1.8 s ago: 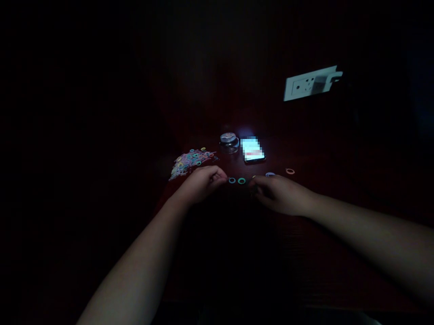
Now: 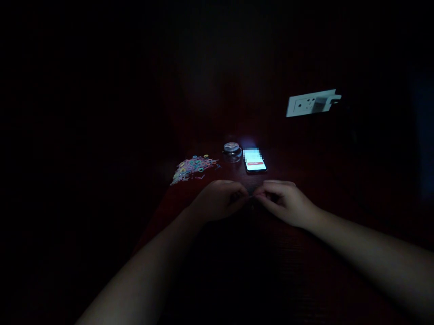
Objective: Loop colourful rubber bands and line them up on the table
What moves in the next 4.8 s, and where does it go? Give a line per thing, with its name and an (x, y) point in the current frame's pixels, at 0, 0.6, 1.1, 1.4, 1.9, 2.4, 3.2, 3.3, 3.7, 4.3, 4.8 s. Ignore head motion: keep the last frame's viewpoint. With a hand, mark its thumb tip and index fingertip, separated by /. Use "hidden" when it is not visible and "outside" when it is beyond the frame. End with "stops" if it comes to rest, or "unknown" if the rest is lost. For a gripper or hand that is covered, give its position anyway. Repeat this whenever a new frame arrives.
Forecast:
right hand: (258, 197)/(256, 201) (259, 200)/(257, 203) (259, 203)/(256, 205) (258, 203)/(257, 207) (259, 203)/(256, 206) (258, 205)/(257, 209) (256, 207)/(259, 212) (256, 205)/(260, 210) (258, 202)/(259, 206) stops

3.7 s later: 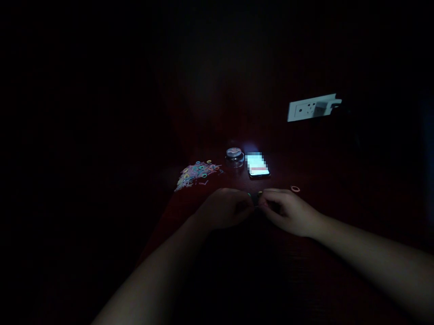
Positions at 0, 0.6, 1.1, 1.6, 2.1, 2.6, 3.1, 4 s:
small pink-purple rubber band: (256, 207) (256, 206) (256, 206) (256, 207) (255, 208) (253, 209) (241, 208) (243, 206)
left hand: (251, 210)/(250, 210) (250, 210)/(251, 209) (250, 209)/(251, 208) (250, 211)/(250, 209) (248, 210)/(250, 209) (245, 210)/(250, 210) (236, 204)/(240, 206) (235, 202)/(242, 201)
right hand: (263, 208)/(264, 213) (263, 207)/(261, 212) (264, 209)/(263, 213) (264, 210)/(264, 213) (262, 210)/(264, 215) (262, 216)/(262, 219) (262, 215)/(262, 219) (264, 217)/(256, 217)

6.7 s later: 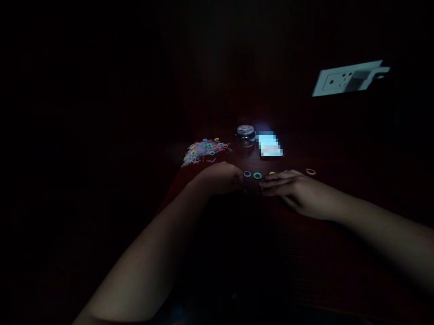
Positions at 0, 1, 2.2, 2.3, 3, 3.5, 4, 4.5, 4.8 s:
small pink-purple rubber band: (244, 190) (251, 190) (261, 189) (265, 184) (274, 179) stops
left hand: (237, 189)/(240, 188) (245, 187)/(247, 190) (256, 185)/(258, 188) (258, 180)/(260, 182) (266, 183)/(269, 180) (265, 181)/(267, 179) (264, 181)/(265, 179) stops
right hand: (277, 194)/(261, 197) (277, 195)/(261, 192) (277, 186)/(267, 184) (274, 188)/(269, 185) (278, 181)/(276, 181) (280, 178)/(281, 178) stops

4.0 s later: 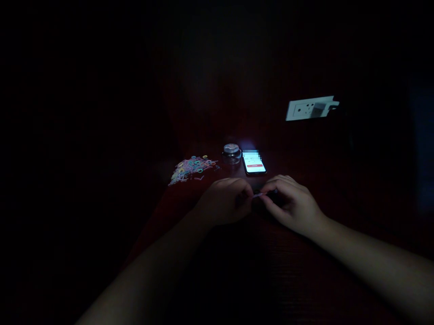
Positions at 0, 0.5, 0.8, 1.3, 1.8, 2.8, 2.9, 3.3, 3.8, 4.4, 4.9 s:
small pink-purple rubber band: (257, 196) (257, 196) (256, 196) (256, 197) (256, 193) (236, 206) (236, 206) (233, 206) (234, 208) (230, 207) (227, 207)
left hand: (249, 201)/(250, 198) (248, 200)/(249, 198) (247, 200)/(248, 198) (246, 199)/(246, 197) (242, 198)/(243, 196) (229, 211)/(220, 212) (225, 205)/(221, 207) (227, 209)/(233, 211) (232, 210)/(232, 206) (225, 199)/(224, 201) (218, 198)/(217, 198)
right hand: (263, 197)/(263, 196) (262, 198)/(264, 199) (263, 199)/(264, 199) (264, 198)/(265, 202) (267, 197)/(268, 200) (254, 207)/(255, 210) (256, 210)/(253, 211) (260, 213)/(249, 214) (260, 213)/(246, 213) (261, 211)/(248, 212) (260, 214)/(246, 216)

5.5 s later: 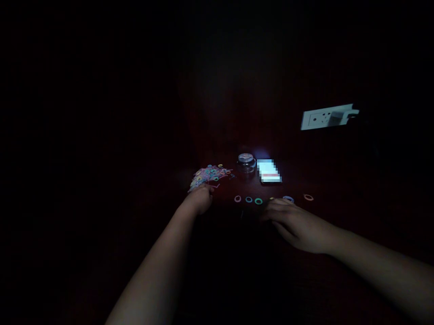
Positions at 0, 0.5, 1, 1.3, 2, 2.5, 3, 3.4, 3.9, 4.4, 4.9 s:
small pale pink rubber band: (216, 186) (215, 186) (217, 188) (234, 200) (247, 208) (257, 214) (256, 214) (257, 215) (259, 216) stops
left hand: (211, 197)/(213, 191) (215, 194)/(213, 189) (218, 189)/(215, 190) (233, 203)/(233, 201) (231, 218)/(237, 216) (253, 218)/(256, 219) (250, 218)/(251, 216) (245, 215)/(243, 213) (237, 213)/(240, 211) (242, 215)/(247, 214) (240, 216)/(245, 214)
right hand: (275, 223)/(261, 224) (277, 217)/(261, 208) (276, 216)/(267, 214) (276, 214)/(269, 215) (277, 216)/(271, 218) (273, 223)/(258, 222) (274, 224)/(257, 220) (274, 225)/(256, 222) (275, 227)/(261, 228) (277, 215)/(259, 209) (285, 214)/(275, 212)

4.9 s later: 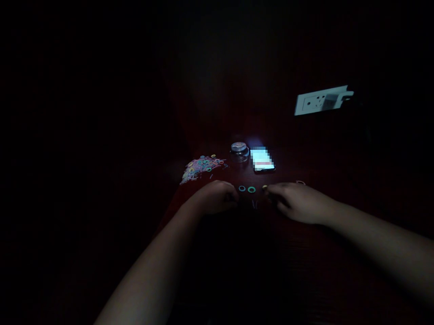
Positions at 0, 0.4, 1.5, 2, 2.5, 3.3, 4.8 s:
left hand: (234, 205)/(238, 203) (237, 208)/(239, 199) (231, 191)/(237, 193) (222, 174)/(224, 171) (218, 175)/(222, 171) (211, 171)/(214, 169) (208, 179)/(210, 179)
right hand: (278, 201)/(268, 200) (274, 205)/(267, 202) (280, 207)/(266, 201) (280, 208)/(266, 201) (279, 208)/(265, 201) (279, 207)/(266, 202) (268, 199)/(271, 203)

